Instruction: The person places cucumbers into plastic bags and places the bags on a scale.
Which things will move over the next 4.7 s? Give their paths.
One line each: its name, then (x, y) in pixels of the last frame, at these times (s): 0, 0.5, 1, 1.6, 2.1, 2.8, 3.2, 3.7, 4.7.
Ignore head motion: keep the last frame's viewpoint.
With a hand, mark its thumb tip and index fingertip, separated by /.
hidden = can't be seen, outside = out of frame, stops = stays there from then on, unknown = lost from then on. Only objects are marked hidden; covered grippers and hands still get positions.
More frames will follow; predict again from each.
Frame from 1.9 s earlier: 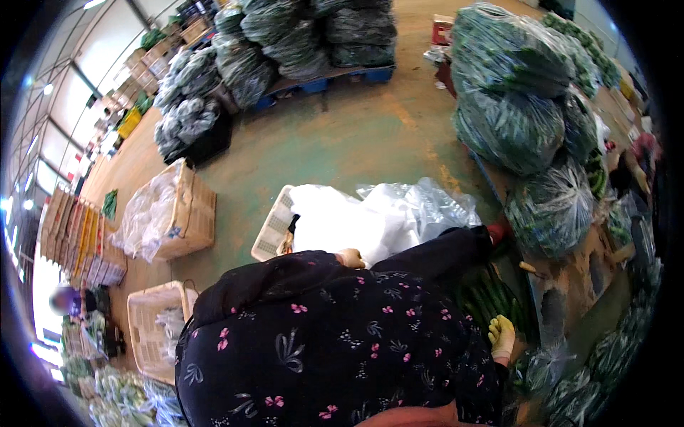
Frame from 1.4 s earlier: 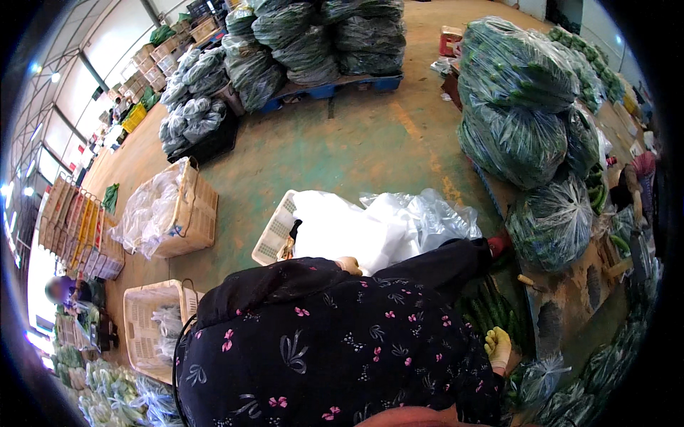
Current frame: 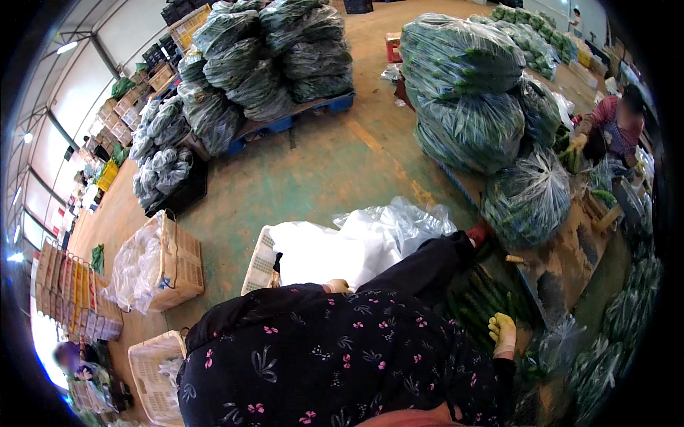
left hand: (354, 293)/(347, 289) (360, 293)/(352, 289) (350, 286)/(344, 280) (359, 275)/(351, 275) (392, 70)/(398, 77) (400, 256)/(401, 238) (392, 260)/(394, 251) (390, 267)/(392, 257) (395, 269)/(394, 257)
right hand: (501, 314)/(499, 313) (502, 316)/(499, 316) (500, 319)/(498, 319) (496, 323)/(496, 320) (504, 333)/(502, 333) (495, 331)/(493, 331) (491, 332)/(490, 332) stops

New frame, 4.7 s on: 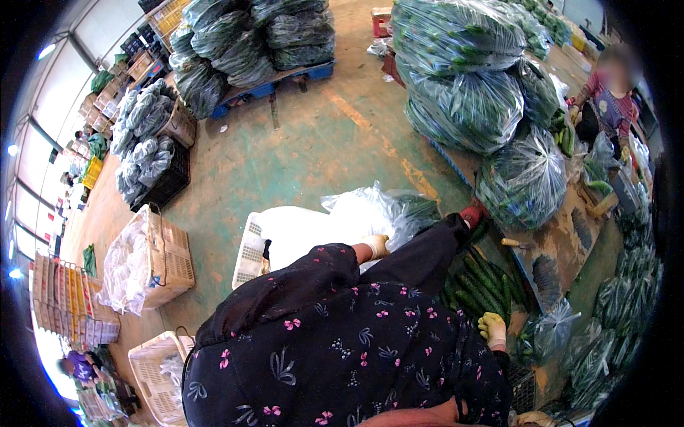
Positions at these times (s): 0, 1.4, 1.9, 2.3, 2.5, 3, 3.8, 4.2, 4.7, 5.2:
left hand: (388, 254)/(386, 240) (388, 245)/(383, 227) (385, 239)/(377, 220) (379, 239)/(368, 219) (374, 241)/(363, 222) (374, 242)/(361, 223) (372, 252)/(359, 232) (365, 251)/(350, 233) (362, 255)/(347, 241) (362, 254)/(347, 240)

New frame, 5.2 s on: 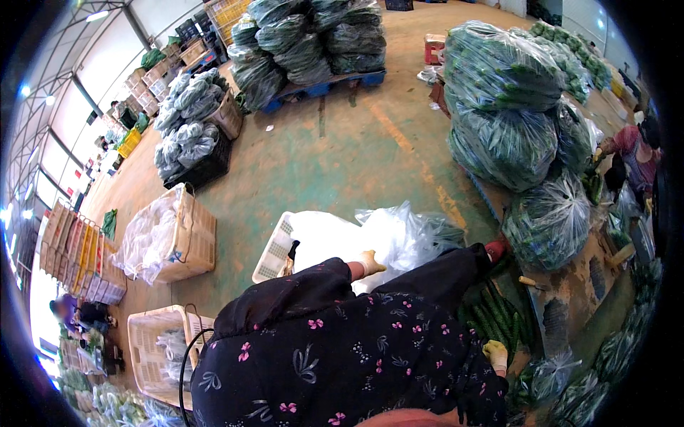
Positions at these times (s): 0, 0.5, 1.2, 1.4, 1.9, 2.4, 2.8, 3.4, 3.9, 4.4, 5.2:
large clear plastic wrapper: (418, 233) (418, 233) (418, 233) (418, 233) (418, 233) (418, 233) (402, 232) (414, 230) (425, 241) (412, 242) (412, 224)
left hand: (385, 269)/(373, 254) (385, 269)/(372, 255) (393, 273)/(379, 259) (388, 271)/(374, 256) (390, 272)/(377, 254) (407, 261)/(397, 237) (408, 268)/(409, 262) (409, 258)/(411, 254) (350, 233)/(346, 228) (378, 275)/(374, 276) (448, 285)/(453, 278)
right hand: (487, 345)/(489, 339) (483, 346)/(487, 338) (482, 346)/(485, 340) (482, 346)/(486, 339) (484, 346)/(486, 341) (478, 357)/(482, 352) (473, 366)/(476, 362) (484, 368)/(490, 364) (485, 362)/(487, 358) (481, 358)/(485, 354) (435, 274)/(443, 259)

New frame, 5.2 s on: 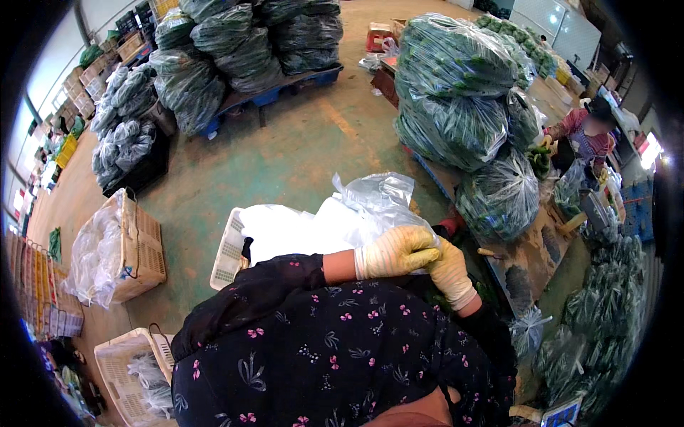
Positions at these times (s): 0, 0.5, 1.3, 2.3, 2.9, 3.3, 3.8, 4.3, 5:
large clear plastic wrapper: (383, 208) (397, 245) (418, 252) (421, 253) (419, 248) (411, 255) (413, 253) (412, 246) (414, 247)
left hand: (434, 263)/(436, 256) (342, 240)/(335, 223) (381, 96)/(377, 99) (414, 110)/(410, 111) (412, 163)/(414, 143) (354, 256)/(353, 243) (355, 265)/(351, 254) (277, 180)/(252, 164) (295, 221)/(270, 202)
right hand: (415, 255)/(419, 239) (436, 268)/(423, 263) (459, 293)/(445, 284) (466, 285)/(448, 286) (470, 293)/(449, 292) (464, 295)/(448, 294) (464, 295)/(448, 290) (461, 293)/(445, 281) (458, 283)/(443, 280)

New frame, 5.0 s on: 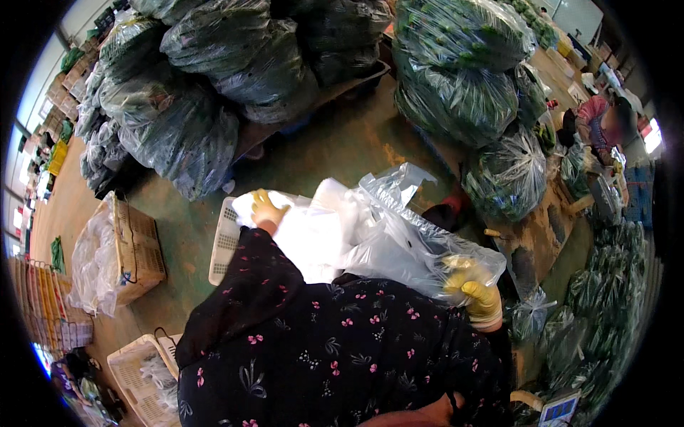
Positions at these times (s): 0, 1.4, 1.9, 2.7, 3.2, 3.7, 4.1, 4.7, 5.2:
large clear plastic wrapper: (419, 235) (406, 174) (383, 149) (372, 173) stops
translucent plastic bag: hidden (270, 212) (270, 193) (360, 178) (479, 247) (485, 298) (499, 293) (495, 262) (499, 271)
left hand: (289, 207)/(261, 190) (269, 217)/(270, 218) (284, 205)/(289, 207) (335, 236)/(344, 227) (427, 255)/(426, 251) (506, 255)/(505, 259) (507, 255)/(494, 258) (487, 194)/(487, 199) (479, 218)/(477, 213)
right hand: (468, 288)/(451, 280) (462, 129)/(455, 113) (379, 192)/(377, 173) (355, 233)/(353, 233) (522, 259)/(527, 232) (535, 305)/(550, 293) (490, 313)/(491, 313) (499, 317)/(505, 317) (532, 293)/(534, 286)

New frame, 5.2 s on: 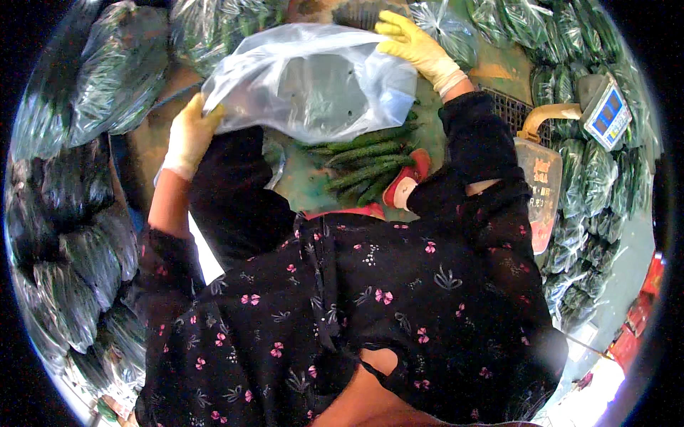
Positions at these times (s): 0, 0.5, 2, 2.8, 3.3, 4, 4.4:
translucent plastic bag: (312, 85) (280, 131) (326, 150) (324, 190) (303, 90) (308, 60) (324, 45)
pair of green cucumbers: hidden hidden (423, 62) (553, 120) hidden hidden hidden
single green cucumber: hidden hidden hidden hidden hidden (359, 177) (417, 106)
left hand: (216, 107)/(213, 104) (213, 124)/(226, 130) (314, 141)/(329, 141) (261, 96)/(304, 102) (145, 92)/(188, 81) (202, 88)/(256, 82) (226, 56)/(294, 51)
right hand: (385, 38)/(382, 26) (368, 168)/(365, 133) (434, 61)/(414, 23) (537, 159)/(526, 42) (373, 93)/(374, 76) (380, 163)/(373, 146) (453, 128)/(446, 111)

